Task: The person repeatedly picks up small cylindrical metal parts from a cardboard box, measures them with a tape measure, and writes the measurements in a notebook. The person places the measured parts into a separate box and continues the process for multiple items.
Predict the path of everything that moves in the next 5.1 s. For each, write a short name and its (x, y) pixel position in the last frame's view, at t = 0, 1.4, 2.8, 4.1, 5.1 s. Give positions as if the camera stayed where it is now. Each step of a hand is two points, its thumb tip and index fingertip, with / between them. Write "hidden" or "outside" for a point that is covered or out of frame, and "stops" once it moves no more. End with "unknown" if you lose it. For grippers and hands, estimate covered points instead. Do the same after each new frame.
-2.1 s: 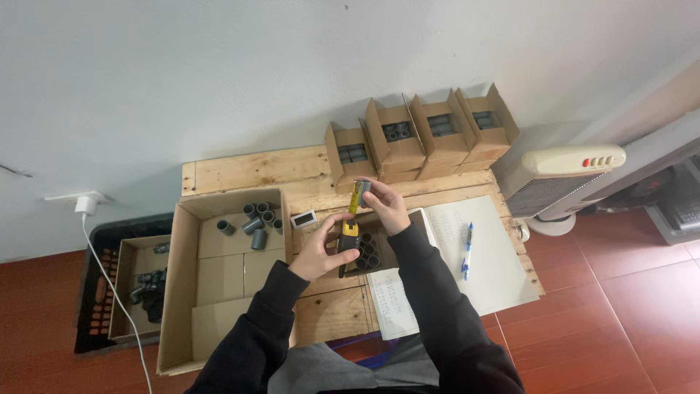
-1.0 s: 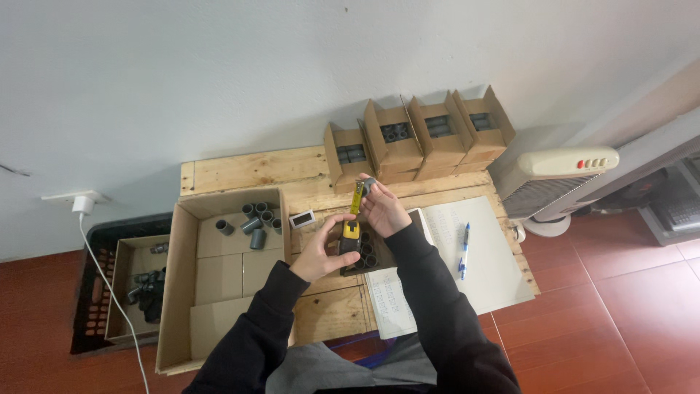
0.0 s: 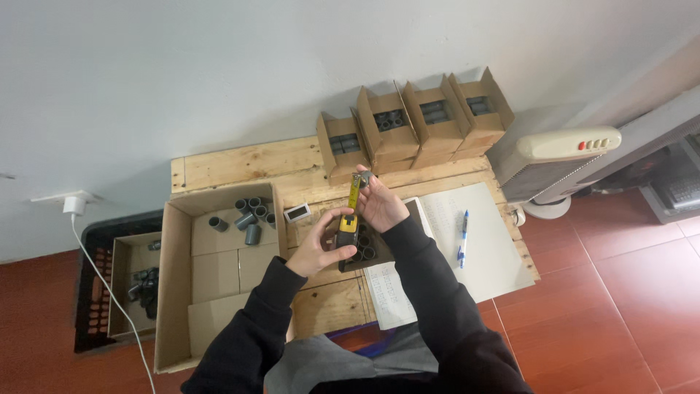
yellow and black tape measure: (347, 231) (345, 231) (344, 229) (318, 247) hidden
small gray cylindrical fitting: (364, 178) (359, 182) (356, 180) (389, 223) (379, 249)
left hand: (358, 252)/(352, 212) (359, 248)/(348, 207) (356, 245)/(345, 203) (342, 280)/(320, 213) (348, 277)/(343, 205)
right hand: (370, 179)/(358, 166) (350, 192)/(360, 171) (349, 189)/(358, 168) (379, 227)/(383, 218) (468, 223)/(469, 204)

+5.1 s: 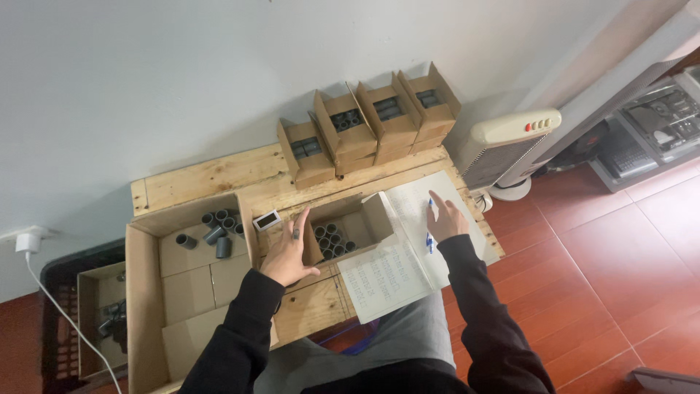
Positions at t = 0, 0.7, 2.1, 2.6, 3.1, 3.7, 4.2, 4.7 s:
yellow and black tape measure: hidden hidden hidden (284, 271) (284, 271) (290, 269) (288, 251) (312, 228)
small gray cylindrical fitting: (223, 247) (223, 247) (223, 247) (213, 237) (239, 228) (320, 175) (321, 183) (320, 181)
left hand: (320, 275)/(306, 205) (320, 268)/(307, 204) (307, 274)/(298, 207) (215, 248)/(210, 247) (254, 231)/(236, 234) (308, 281)/(287, 263) (300, 260)/(284, 240) (323, 238)/(305, 202)
right hand: (431, 209)/(430, 192) (412, 214)/(411, 210) (448, 216)/(433, 205) (418, 197)/(404, 186) (331, 223)/(320, 213) (311, 186)/(312, 167) (314, 192)/(317, 177) (318, 190)/(318, 173)

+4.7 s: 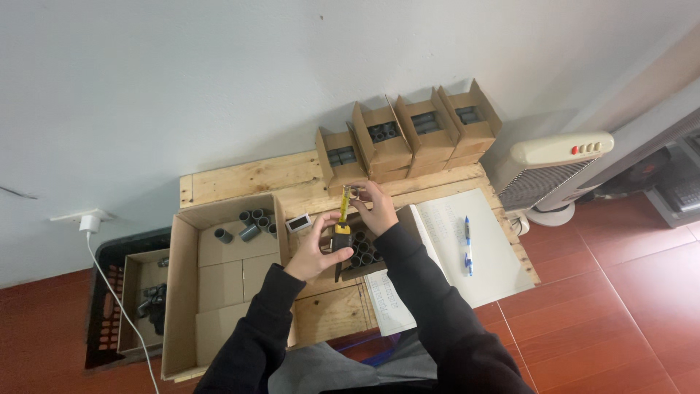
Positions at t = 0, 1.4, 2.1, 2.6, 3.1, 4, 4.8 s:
left hand: (351, 248)/(337, 212) (353, 248)/(341, 213) (360, 258)/(343, 214) stops
right hand: (350, 201)/(351, 184) (350, 203)/(349, 185) (350, 193)/(350, 179) (352, 191)/(350, 179) (352, 193)/(349, 180) (353, 194)/(349, 179) (363, 189)/(350, 180)

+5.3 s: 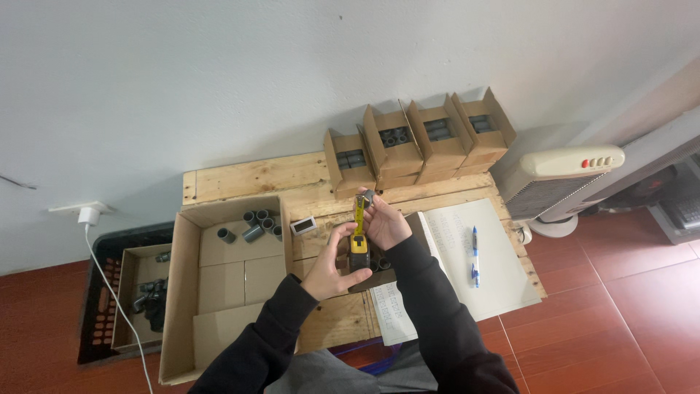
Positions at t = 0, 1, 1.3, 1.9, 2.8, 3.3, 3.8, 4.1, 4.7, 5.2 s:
yellow and black tape measure: (359, 253) (357, 250) (358, 250) (357, 250) (324, 261) (328, 264) hidden hidden hidden hidden
blue and white pen: (475, 256) (475, 256) (475, 256) (475, 256) (475, 256) (475, 256) (475, 256) (494, 259) (490, 251) (491, 251)
small gray cylindrical fitting: (365, 197) (363, 199) (364, 198) (363, 199) (377, 221) (384, 244) hidden hidden hidden hidden
left hand: (371, 271)/(356, 224) (371, 269)/(354, 223) (370, 269)/(353, 223) (370, 268)/(353, 222) (335, 274)/(324, 255) (346, 292)/(329, 245) (346, 287)/(325, 263) (346, 286)/(324, 266) (351, 293)/(325, 268) (347, 294)/(325, 263)
right hand: (374, 198)/(362, 190) (362, 208)/(369, 191) (362, 207)/(369, 189) (362, 207)/(369, 189) (379, 224)/(381, 208) (389, 255)/(377, 242) (464, 229)/(474, 218) (475, 247)/(469, 237) (452, 245)/(454, 245) (459, 242)/(459, 243)

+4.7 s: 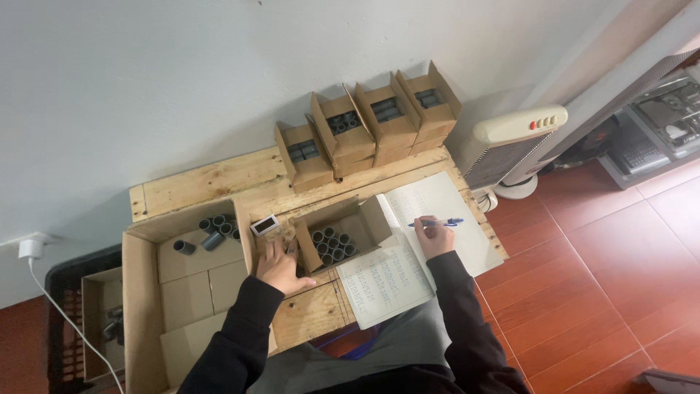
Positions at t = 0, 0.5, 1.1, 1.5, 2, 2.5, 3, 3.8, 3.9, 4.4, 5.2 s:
yellow and black tape measure: hidden hidden hidden (282, 277) (282, 277) (282, 277) (290, 266) (288, 235) (294, 235) (295, 235) (301, 237)
small gray cylindrical fitting: (184, 247) (184, 247) (184, 247) (184, 247) (180, 244) (281, 206) (309, 189) (310, 186) (310, 186) (309, 187) (316, 190)
left hand: (318, 285)/(290, 263) (316, 286)/(291, 259) (315, 287)/(289, 256) (241, 258)/(230, 233) (188, 254)/(187, 245) (291, 210)/(273, 214) (305, 281)/(289, 248) (304, 244)/(299, 219) (307, 245)/(303, 219) (306, 242)/(300, 211) (312, 244)/(305, 212)
right hand: (414, 221)/(416, 221) (420, 217)/(420, 218) (442, 221)/(428, 211) (448, 219)/(432, 209) (426, 199)/(414, 188) (293, 215)/(285, 194) (305, 198)/(306, 181) (308, 194)/(309, 179) (309, 192)/(307, 178) (312, 194)/(308, 179) (318, 197)/(315, 181)

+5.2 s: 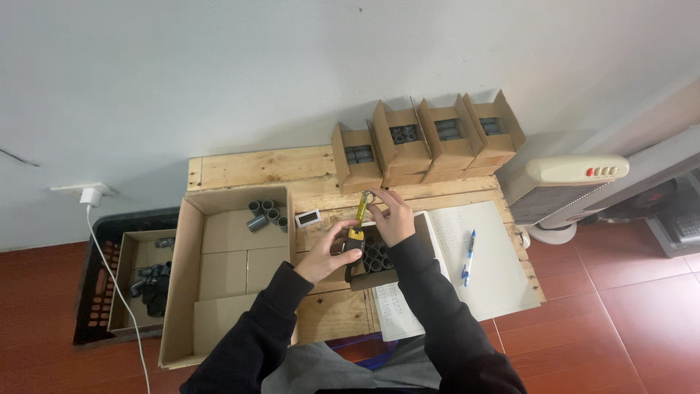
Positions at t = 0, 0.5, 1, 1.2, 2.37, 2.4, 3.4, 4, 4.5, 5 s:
left hand: (362, 250)/(358, 217) (363, 252)/(358, 218) (363, 257)/(358, 218) (364, 257)/(358, 218) (366, 257)/(361, 217) (366, 257)/(361, 217) (368, 266)/(364, 224) stops
right hand: (369, 205)/(370, 189) (367, 205)/(370, 189) (367, 197)/(366, 187) (368, 196)/(367, 187) (369, 196)/(368, 189) (369, 196)/(368, 189) (385, 194)/(370, 192) (386, 195)/(371, 192) (382, 201)/(379, 191) (372, 205)/(379, 186)

